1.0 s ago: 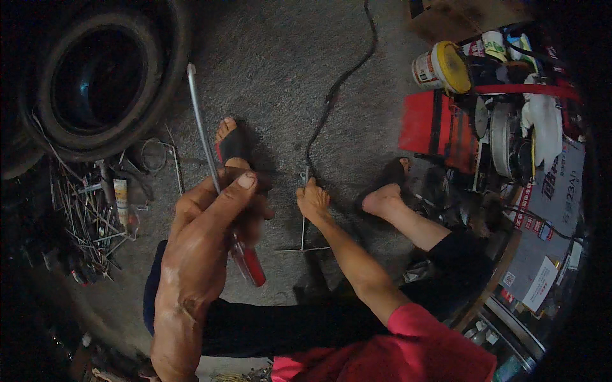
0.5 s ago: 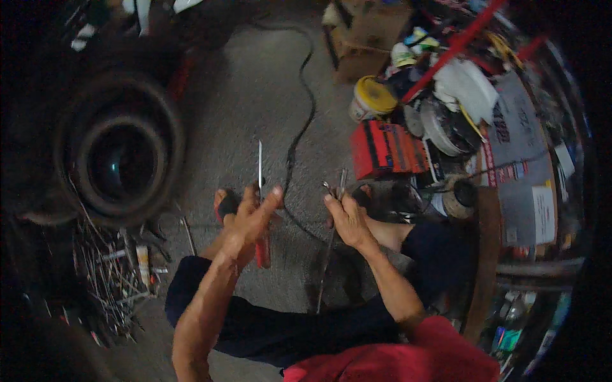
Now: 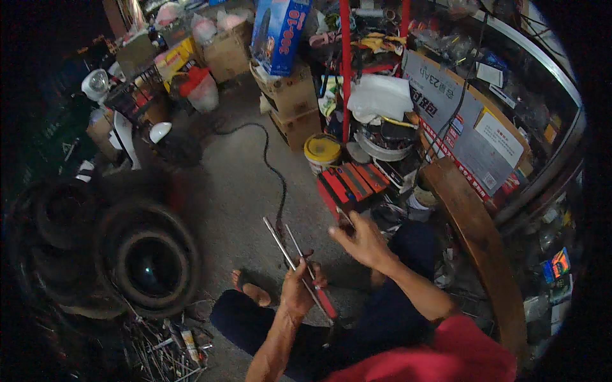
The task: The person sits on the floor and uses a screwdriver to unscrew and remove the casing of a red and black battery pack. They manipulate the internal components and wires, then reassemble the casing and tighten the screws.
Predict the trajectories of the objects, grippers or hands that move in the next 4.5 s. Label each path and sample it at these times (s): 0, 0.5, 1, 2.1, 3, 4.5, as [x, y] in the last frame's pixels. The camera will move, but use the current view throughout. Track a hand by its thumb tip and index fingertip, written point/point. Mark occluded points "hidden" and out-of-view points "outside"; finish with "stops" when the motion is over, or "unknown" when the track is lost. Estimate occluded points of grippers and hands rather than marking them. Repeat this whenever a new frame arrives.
red-handled screwdriver: [311, 272] [356, 225] [371, 251] [529, 155] hidden hidden
metal T-handle socket wrench: [297, 271] [303, 234] [328, 257] hidden hidden outside
small shiny metal tool: [343, 216] [363, 219] [379, 257] hidden hidden hidden
left hand: [302, 259]/[313, 256] [310, 226]/[320, 229] [331, 255]/[337, 258] [448, 135]/[444, 143] [314, 123]/[317, 133] outside
right hand: [328, 235]/[342, 230] [361, 237]/[365, 232] [374, 265]/[374, 256] [519, 173]/[529, 175] unknown

